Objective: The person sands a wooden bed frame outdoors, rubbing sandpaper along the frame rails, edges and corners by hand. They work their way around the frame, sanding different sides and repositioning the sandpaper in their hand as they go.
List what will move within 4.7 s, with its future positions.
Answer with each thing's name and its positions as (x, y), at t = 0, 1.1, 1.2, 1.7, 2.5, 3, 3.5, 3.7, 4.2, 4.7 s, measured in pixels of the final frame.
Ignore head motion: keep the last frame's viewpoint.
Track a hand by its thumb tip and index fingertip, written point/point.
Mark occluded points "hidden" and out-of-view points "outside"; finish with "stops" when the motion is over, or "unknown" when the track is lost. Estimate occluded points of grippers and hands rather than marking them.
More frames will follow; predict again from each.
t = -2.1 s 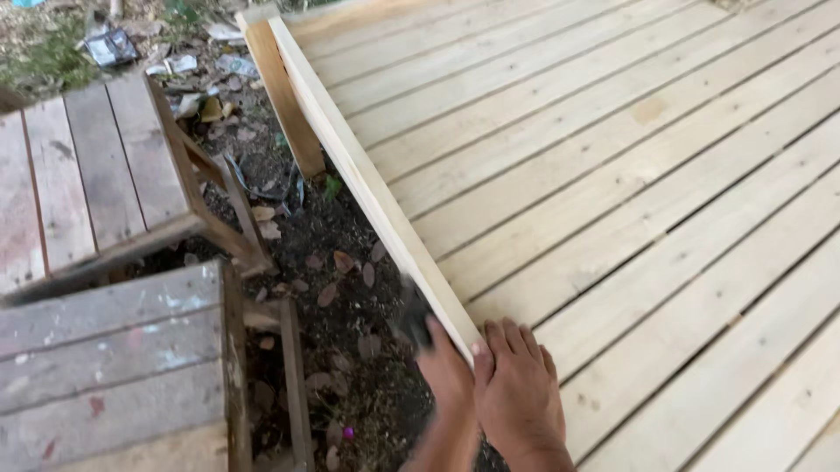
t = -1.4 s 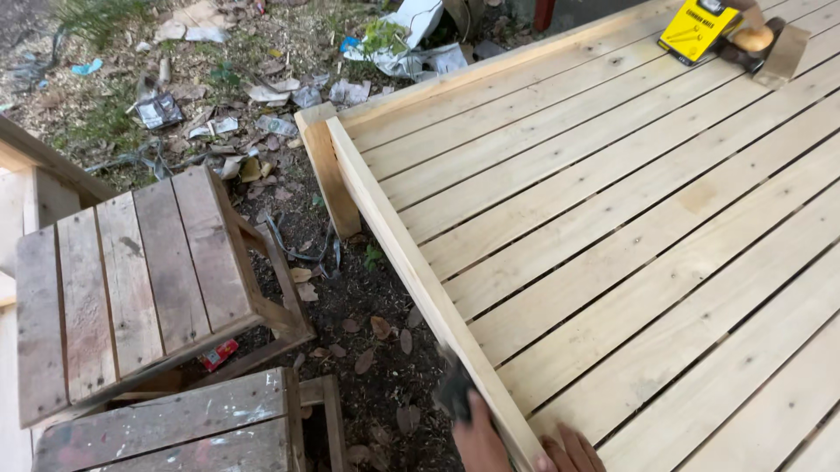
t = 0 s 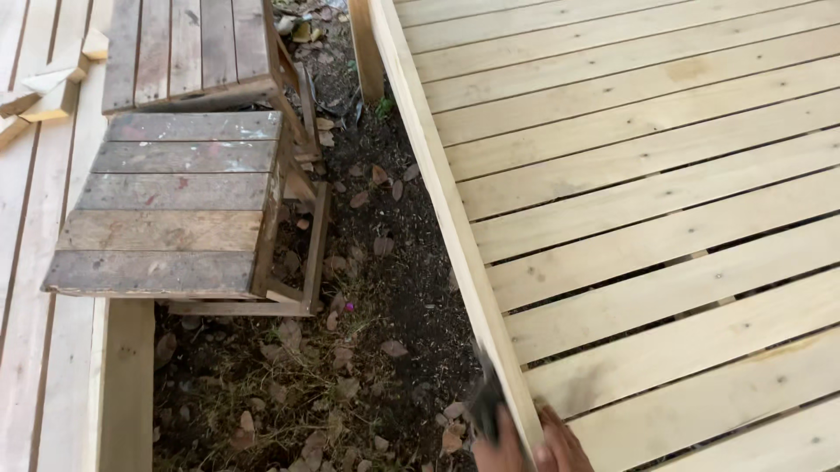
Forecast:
folded dark sandpaper: (487, 404) outside outside outside outside outside (493, 446) (483, 397) (459, 317) (448, 306)
left hand: (495, 375)/(502, 376) outside outside outside outside outside (509, 457)/(521, 457) (502, 410)/(517, 412) (473, 327)/(493, 343) (459, 311)/(472, 311)
right hand: (538, 424)/(538, 392) (539, 433)/(540, 394) (549, 464)/(550, 417) outside/(566, 465) outside outside outside/(567, 445) (548, 448)/(548, 428) (524, 379)/(531, 373) (506, 342)/(519, 333)

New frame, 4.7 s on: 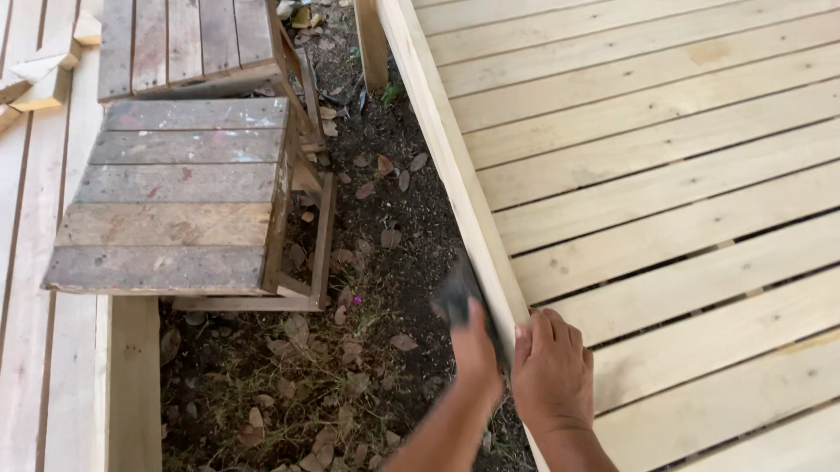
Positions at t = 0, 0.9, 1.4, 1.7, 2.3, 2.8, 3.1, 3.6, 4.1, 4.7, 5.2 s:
folded dark sandpaper: (458, 292) (425, 184) (408, 115) (428, 178) (407, 138) (389, 72) (392, 73) (393, 55) (414, 72) (420, 62) (402, 108)
left hand: (470, 298)/(482, 298) (442, 196)/(459, 211) (420, 115)/(437, 139) (436, 161)/(456, 170) (419, 129)/(437, 146) (399, 62)/(419, 81) (399, 74)/(418, 84) (401, 40)/(410, 50) (437, 74)/(441, 46) (421, 58)/(423, 64) (413, 100)/(423, 110)
right hand: (520, 328)/(533, 319) (502, 318)/(516, 293) (466, 178)/(481, 161) (447, 118)/(463, 112) (426, 83)/(445, 78) (415, 56)/(430, 52) (413, 34)/(423, 41) (423, 22)/(425, 40) (471, 38)/(443, 54) (475, 45)/(455, 65) (408, 14)/(412, 28)

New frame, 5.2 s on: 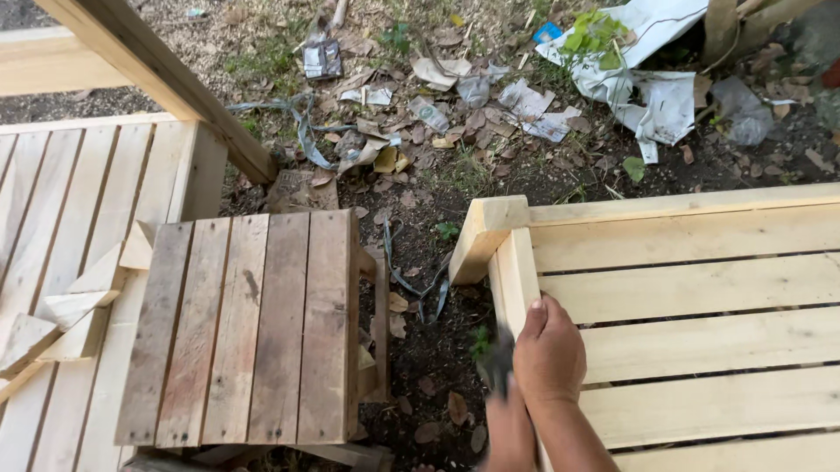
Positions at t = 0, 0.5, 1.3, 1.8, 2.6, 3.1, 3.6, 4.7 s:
folded dark sandpaper: (497, 361) (487, 336) (486, 382) (497, 352) (490, 298) (489, 298) (497, 291) (513, 447)
left hand: (516, 365)/(524, 363) (502, 341)/(522, 355) (496, 377)/(510, 377) (506, 352)/(517, 354) (503, 305)/(519, 318) (502, 305)/(518, 313) (510, 304)/(526, 306) (535, 436)/(521, 415)
right hand: (537, 301)/(536, 298) (534, 307)/(539, 304) (537, 305)/(542, 300) (545, 299)/(550, 292) (545, 290)/(556, 281) (545, 288)/(555, 278) stops

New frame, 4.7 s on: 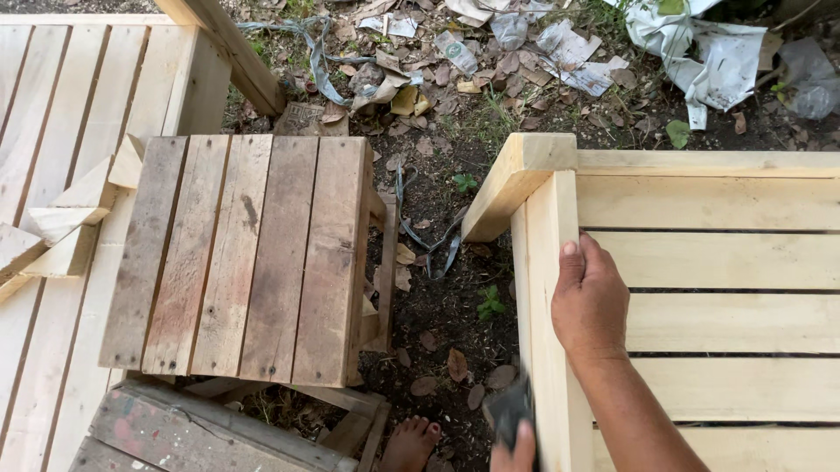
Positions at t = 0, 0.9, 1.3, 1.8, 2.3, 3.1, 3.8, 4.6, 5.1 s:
folded dark sandpaper: (512, 409) (508, 382) (502, 367) (498, 361) (500, 322) (510, 296) (499, 246) (470, 217) (548, 157)
left hand: (536, 401)/(523, 379) (520, 390)/(524, 399) (515, 396)/(527, 403) (507, 389)/(515, 401) (497, 334)/(507, 358) (530, 299)/(542, 299) (514, 257)/(527, 272) (480, 248)/(485, 245) (576, 203)/(601, 158)
right hand: (570, 243)/(580, 237) (553, 243)/(575, 221) (552, 272)/(577, 240) (557, 275)/(578, 244) (564, 270)/(572, 251) (564, 231)/(572, 221) (573, 215)/(573, 206) (571, 219)/(573, 210) (570, 243)/(564, 234)

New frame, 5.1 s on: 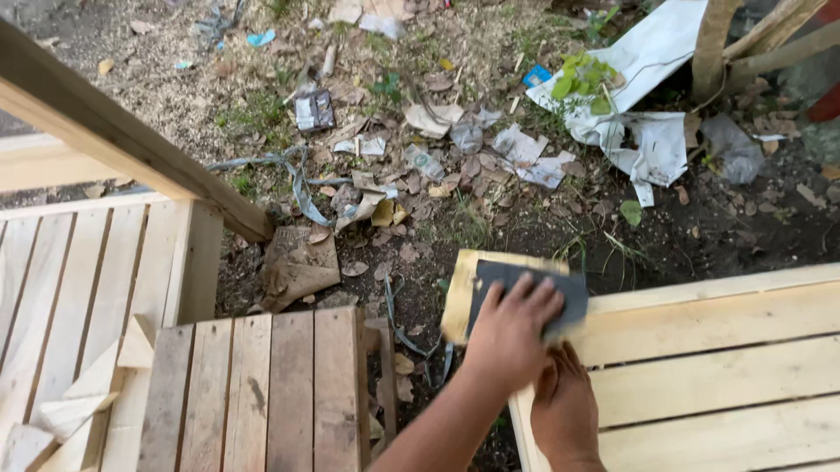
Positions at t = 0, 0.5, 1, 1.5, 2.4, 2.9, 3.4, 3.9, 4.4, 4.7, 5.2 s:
folded dark sandpaper: (514, 296) (503, 304) (502, 309) (504, 323) (529, 343) (539, 328) (528, 336) (542, 334) (553, 336) (548, 339) (522, 305)
left hand: (546, 339)/(560, 293) (527, 332)/(540, 297) (522, 317)/(513, 328) (498, 336)/(477, 353) (520, 349)/(496, 354) (546, 338)/(524, 345) (531, 346)/(504, 351) (536, 320)/(530, 331) (579, 337)/(583, 332) (555, 346)/(561, 330) (570, 310)/(566, 300)
right hand: (549, 362)/(543, 347) (548, 359)/(544, 341) (540, 366)/(542, 345) (594, 292)/(595, 305) (591, 316)/(592, 317) (589, 304)/(589, 304) (584, 307)/(586, 304) (591, 312)/(596, 305) (641, 322)/(649, 313) (685, 317)/(767, 330) (691, 337)/(755, 328)

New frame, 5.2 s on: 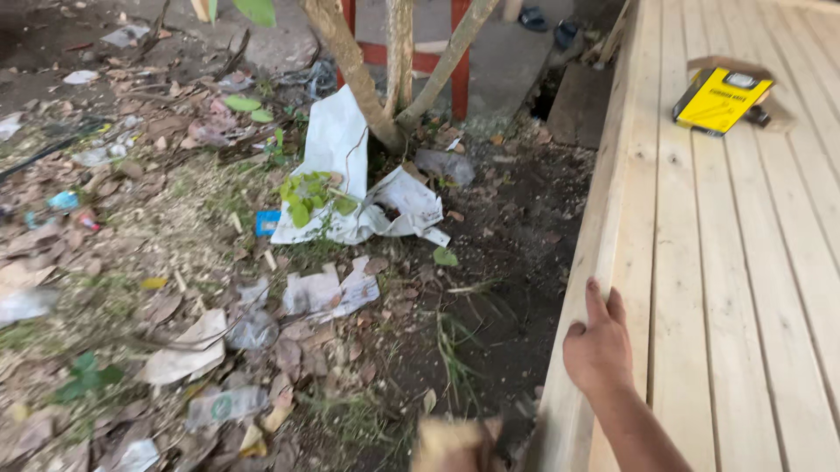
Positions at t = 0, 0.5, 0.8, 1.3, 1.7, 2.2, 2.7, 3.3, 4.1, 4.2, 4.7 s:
folded dark sandpaper: (466, 443) (487, 454) (501, 462) outside outside outside outside outside outside outside outside
left hand: (503, 401)/(486, 391) (482, 396)/(478, 378) (266, 402)/(256, 390) (446, 456)/(437, 454) outside outside outside outside outside outside outside
right hand: (581, 324)/(596, 279) (597, 312)/(601, 274) (596, 314)/(599, 278) (575, 316)/(576, 277) (529, 366)/(520, 347) (532, 379)/(510, 355) stops

